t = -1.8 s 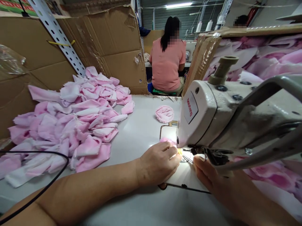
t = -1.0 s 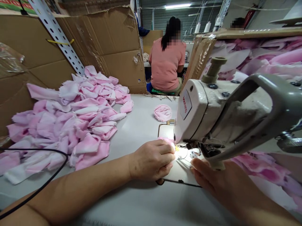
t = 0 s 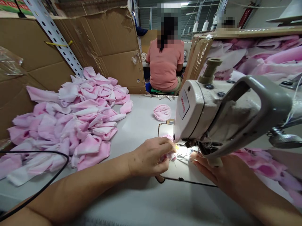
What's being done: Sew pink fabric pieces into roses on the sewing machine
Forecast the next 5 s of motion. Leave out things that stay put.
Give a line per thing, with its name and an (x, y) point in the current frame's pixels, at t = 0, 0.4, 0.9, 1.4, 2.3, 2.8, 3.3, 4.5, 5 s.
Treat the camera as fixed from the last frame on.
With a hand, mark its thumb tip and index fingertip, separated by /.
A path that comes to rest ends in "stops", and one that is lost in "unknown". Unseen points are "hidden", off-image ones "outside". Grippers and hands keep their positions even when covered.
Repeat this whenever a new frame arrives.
pink fabric rose in progress: (168, 143) (168, 145) (169, 145) (168, 142) (165, 140) (165, 138) (165, 139) (170, 148) (173, 150)
left hand: (165, 157)/(173, 158) (166, 158)/(178, 159) (174, 157)/(174, 161) (177, 159)/(173, 162) (172, 159)/(173, 156) (172, 153)/(172, 159) (167, 156)/(171, 158) (172, 151)/(168, 155) (169, 145)/(168, 148)
right hand: (200, 162)/(200, 168) (200, 161)/(197, 163) (195, 162)/(196, 169) (197, 166)/(203, 178) (196, 157)/(194, 164) (196, 151)/(195, 158) (196, 152)/(197, 159) (191, 156)/(188, 158) (192, 160)/(187, 162)

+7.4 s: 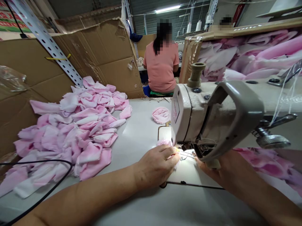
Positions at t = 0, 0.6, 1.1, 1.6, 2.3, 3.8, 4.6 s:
metal tweezers: (193, 157) (189, 154) (190, 152) (189, 151) (192, 156) (189, 160) (191, 160)
left hand: (175, 164)/(176, 166) (173, 164)/(175, 166) (174, 160)/(173, 165) (173, 157)/(172, 164) (172, 159)/(173, 163) (173, 160)/(175, 160) (171, 159)/(174, 160)
right hand: (202, 158)/(203, 163) (200, 155)/(197, 155) (199, 154)/(196, 153) (198, 154)/(195, 157) (202, 162)/(205, 167) (197, 161)/(196, 164) (198, 161)/(202, 170)

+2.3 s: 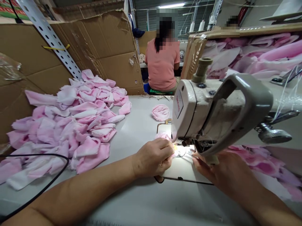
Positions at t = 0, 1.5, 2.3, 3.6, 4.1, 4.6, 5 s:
pink fabric rose in progress: (165, 139) (164, 139) (164, 140) (167, 143) (168, 145) (169, 142) (168, 140)
metal tweezers: (190, 154) (187, 157) (188, 157) (190, 162) (192, 158) (184, 151) (190, 151)
left hand: (170, 155)/(171, 159) (171, 157)/(173, 157) (169, 156)/(172, 157) (171, 159)/(169, 158) (173, 160)/(173, 159) (175, 161)/(176, 161) (173, 158)/(176, 162)
right hand: (199, 159)/(202, 164) (194, 157)/(193, 161) (196, 158)/(199, 167) (195, 162)/(192, 163) (199, 160)/(209, 171) (189, 153)/(187, 158) (195, 154)/(198, 159)

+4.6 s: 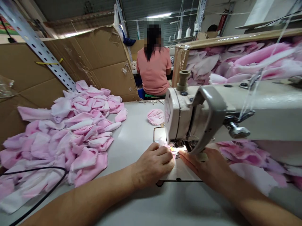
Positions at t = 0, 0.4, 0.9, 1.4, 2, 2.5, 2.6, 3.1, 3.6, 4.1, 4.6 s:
pink fabric rose in progress: (166, 145) (164, 144) (167, 148) (165, 150) (161, 151) (161, 150) (161, 150) (160, 152) (160, 151) (163, 150) (167, 148)
metal tweezers: (180, 153) (186, 152) outside (297, 174) (194, 174) (181, 164) (179, 163) (184, 171) (173, 168) (207, 202) (205, 195)
small pink fabric petal: hidden hidden hidden (279, 175) (187, 178) (173, 167) (172, 165) (169, 163) (168, 159) (185, 160) (181, 167)
left hand: (172, 164)/(173, 164) (170, 161)/(174, 165) (170, 162)/(172, 165) (171, 168)/(173, 170) (171, 168)/(170, 168) (171, 168)/(174, 166) (171, 167)/(172, 167) (169, 160)/(166, 167) (166, 157)/(162, 165) (167, 160)/(169, 161) (163, 176)/(172, 161)
right hand: (185, 154)/(184, 159) (190, 154)/(194, 159) (299, 166)/(291, 167) (295, 183)/(293, 179) (195, 180)/(195, 183) (179, 166)/(174, 164) (178, 167)/(174, 162) (188, 177)/(184, 174) (173, 177)/(174, 177) (191, 175)/(195, 180) (188, 168)/(192, 170)

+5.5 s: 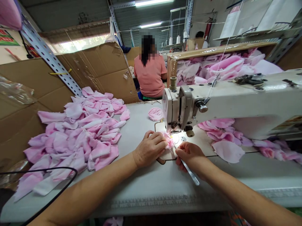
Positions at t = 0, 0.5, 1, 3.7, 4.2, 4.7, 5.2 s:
metal tweezers: (187, 168) (187, 169) (187, 171) (184, 143) stops
left hand: (166, 149)/(168, 147) (171, 150)/(170, 152) (172, 152)/(171, 156) (171, 151)/(174, 150) stops
right hand: (176, 153)/(177, 153) (176, 155)/(177, 154) (177, 156)/(177, 156) (189, 143)/(188, 145) unknown

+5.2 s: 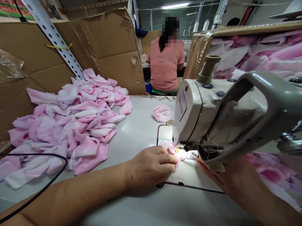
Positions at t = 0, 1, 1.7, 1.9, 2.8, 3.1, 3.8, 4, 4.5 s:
pink fabric rose in progress: (169, 149) (168, 145) (170, 147) (170, 147) (171, 149) (171, 149) (167, 147) (166, 146) (167, 144)
metal tweezers: (193, 159) (192, 153) (195, 153) (195, 160) (191, 163) (191, 161) (191, 160) (191, 161) (190, 157)
left hand: (173, 170)/(177, 173) (172, 163)/(175, 162) (176, 163)/(174, 166) (177, 163)/(177, 165) (177, 162)/(177, 167) (176, 165)/(177, 167) (171, 167)/(182, 162) (170, 167)/(180, 161) (170, 164)/(178, 160)
right hand: (205, 162)/(202, 166) (205, 162)/(200, 159) (204, 160)/(200, 157) (203, 165)/(198, 161) (198, 163)/(194, 161) (197, 163)/(193, 162) (200, 167)/(198, 170) (201, 169)/(194, 166) (200, 164)/(198, 166)

